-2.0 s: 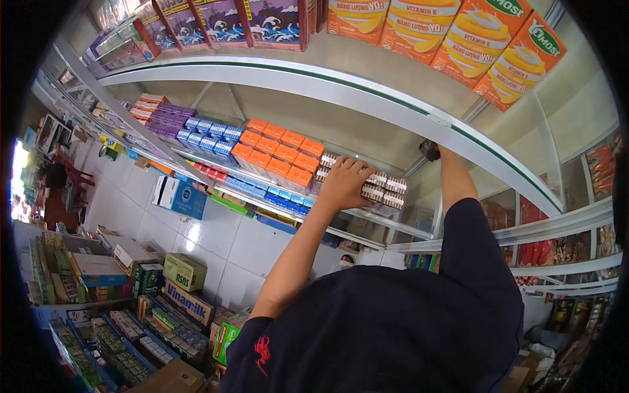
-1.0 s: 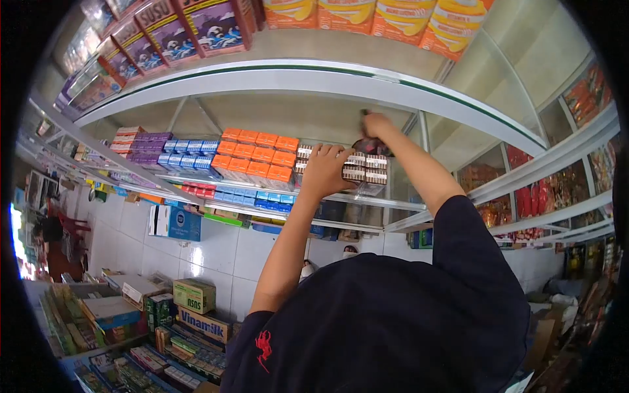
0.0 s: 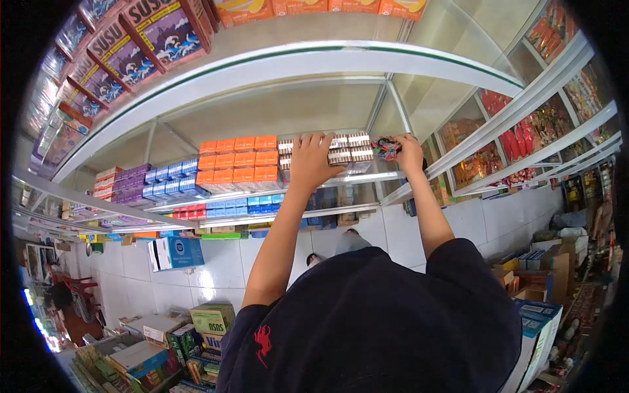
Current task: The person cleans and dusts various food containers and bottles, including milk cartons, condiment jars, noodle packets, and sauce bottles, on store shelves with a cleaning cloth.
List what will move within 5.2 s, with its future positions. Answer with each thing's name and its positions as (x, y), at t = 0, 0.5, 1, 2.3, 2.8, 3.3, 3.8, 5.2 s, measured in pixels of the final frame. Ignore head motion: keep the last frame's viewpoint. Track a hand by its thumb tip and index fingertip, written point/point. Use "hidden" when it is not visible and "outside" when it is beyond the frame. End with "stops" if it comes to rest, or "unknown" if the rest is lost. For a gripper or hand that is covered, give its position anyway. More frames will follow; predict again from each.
multicolored patterned cleaning cloth: (388, 148) (383, 120) hidden hidden (220, 138) (305, 126) hidden (330, 111)
left hand: (341, 167)/(333, 134) (343, 167)/(333, 132) (343, 127)/(331, 121) (266, 141)/(262, 127) (245, 159)/(239, 149) (258, 148)/(253, 138) (258, 113)/(254, 104) (339, 92)/(336, 90)
right hand: (399, 151)/(392, 141) (371, 99)/(376, 90) (378, 131)/(388, 120) (370, 137)/(376, 127) (371, 136)/(375, 127) (372, 136)/(377, 128) (373, 137)/(378, 130) (379, 136)/(381, 132)

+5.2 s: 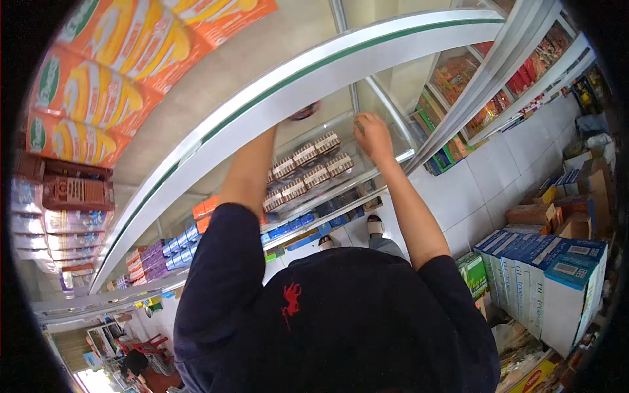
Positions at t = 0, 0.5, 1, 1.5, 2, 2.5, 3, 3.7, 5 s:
multicolored patterned cleaning cloth: (306, 111) (336, 115) (330, 115) (324, 115) (318, 115) (351, 121) (342, 117) (383, 132) (266, 173)
left hand: (306, 89)/(302, 87) (323, 115)/(335, 110) (224, 164)/(229, 157) (224, 167)/(227, 161) (308, 97)/(306, 96) (328, 106)/(315, 104) (271, 215)/(243, 176) (279, 208)/(253, 182) (280, 209)/(248, 182)
right hand: (356, 128)/(358, 122) (362, 124)/(362, 121) (360, 124)/(360, 121) (359, 125)/(359, 121) (363, 124)/(363, 117) (354, 124)/(362, 116) (353, 124)/(360, 117) (381, 138)/(391, 130) (268, 178)/(273, 167)

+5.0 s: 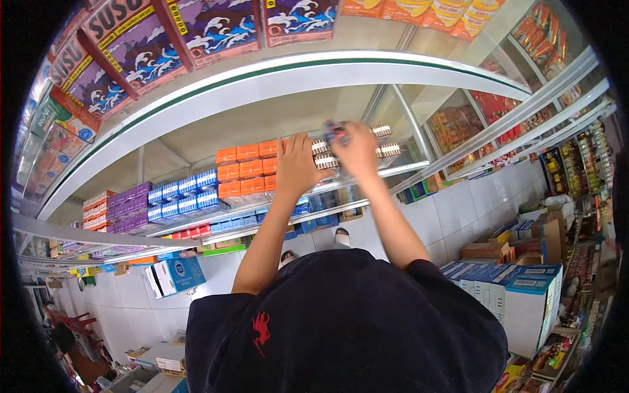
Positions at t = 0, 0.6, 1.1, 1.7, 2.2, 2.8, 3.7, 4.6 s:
multicolored patterned cleaning cloth: (335, 135) (330, 135) (342, 135) (326, 150) (282, 155) (274, 165) (273, 136) (160, 187)
left hand: (333, 172)/(309, 138) (332, 172)/(311, 138) (333, 171)/(311, 140) (324, 167)/(308, 137) (298, 165)/(278, 137) (280, 175)/(274, 151) (278, 150)/(274, 130) (167, 186)/(152, 179)
right hand: (336, 140)/(344, 131) (333, 142)/(340, 131) (341, 144)/(350, 135) (327, 157)/(338, 146) (309, 159)/(310, 131) (309, 186)/(304, 131) (308, 188)/(300, 134) (251, 161)/(250, 142)

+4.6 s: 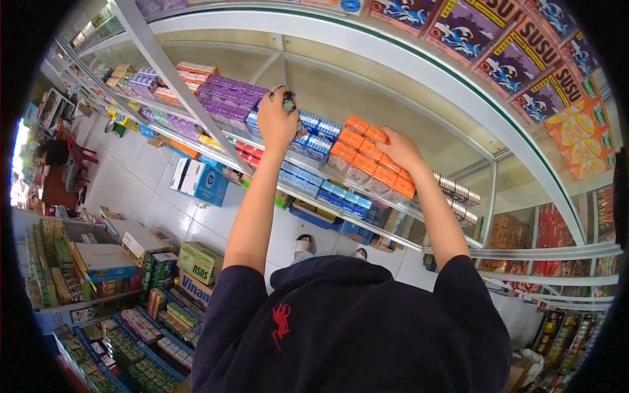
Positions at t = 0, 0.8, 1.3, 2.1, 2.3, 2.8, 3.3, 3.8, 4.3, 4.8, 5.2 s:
multicolored patterned cleaning cloth: (288, 102) (286, 101) (261, 112) (243, 149) (256, 113) (273, 119) (267, 117) (297, 139) (346, 224) (431, 319) (471, 347)
orange milk carton four-pack: (379, 138) (392, 132) (383, 148) stops
left hand: (294, 106)/(287, 90) (292, 107)/(282, 90) (270, 112)/(258, 93) (252, 148)/(230, 128) (230, 114)/(238, 99) (256, 106)/(258, 94) (256, 106)/(260, 94) (258, 106)/(262, 94) (247, 117)/(251, 108) (427, 317)/(440, 303) (459, 354)/(480, 338)
right hand: (375, 144)/(381, 130) (383, 129)/(385, 107) (375, 146)/(374, 128) (255, 146)/(259, 110) (250, 127)/(256, 91) (277, 113)/(280, 99) (269, 117)/(272, 103) (302, 145)/(307, 135) (344, 239)/(350, 216) (433, 317)/(436, 305) (473, 359)/(477, 347)

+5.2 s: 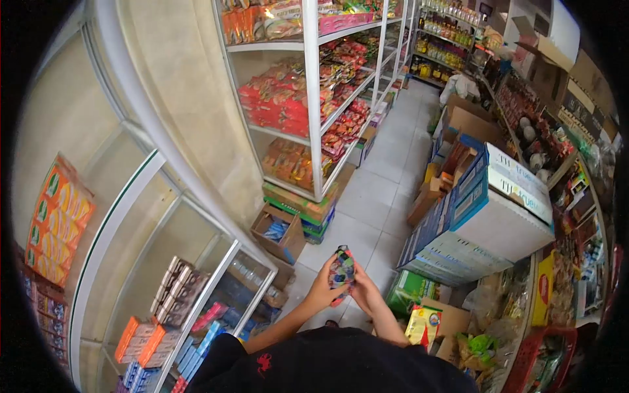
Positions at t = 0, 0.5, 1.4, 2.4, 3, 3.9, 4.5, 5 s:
multicolored patterned cleaning cloth: (341, 272) (312, 219) (263, 117) (258, 49) (248, 50) (291, 104) (245, 81) (258, 63)
left hand: (349, 286)/(335, 255) (317, 219)/(308, 208) (269, 118)/(255, 115) (261, 47)/(249, 49) (251, 45)/(239, 48) (300, 104)/(286, 103) (246, 77)/(235, 80) (261, 64)/(247, 58)
right hand: (356, 273)/(348, 256) (403, 279)/(386, 272) (343, 108)/(335, 110) (303, 92)/(310, 82) (335, 127)/(332, 120) (346, 107)/(343, 103) (307, 103)/(323, 83) (303, 101)/(315, 82)

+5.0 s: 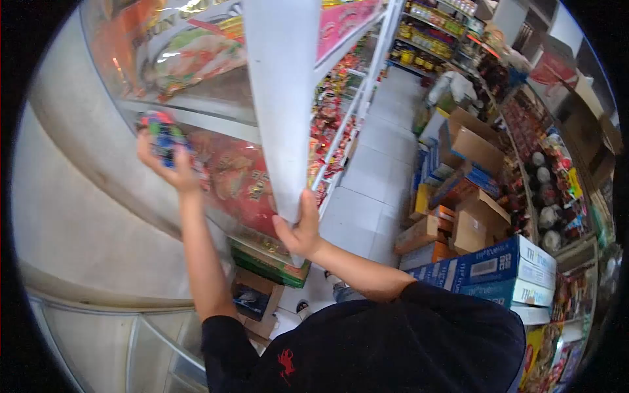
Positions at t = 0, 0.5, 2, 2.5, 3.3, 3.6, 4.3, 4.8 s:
multicolored patterned cleaning cloth: (167, 140) (226, 227) (356, 113) (317, 136) (329, 143) (325, 144) (336, 122) (346, 106)
left hand: (174, 144)/(144, 134) (242, 221)/(224, 216) (366, 132)/(356, 122) (336, 152)/(331, 150) (335, 158)/(333, 153) stops
right hand: (274, 220)/(298, 190) (276, 223)/(290, 194) (359, 116)/(357, 110) (321, 145)/(313, 141) (334, 143)/(326, 139) (329, 144)/(321, 140) (341, 125)/(335, 121) (351, 110)/(346, 105)

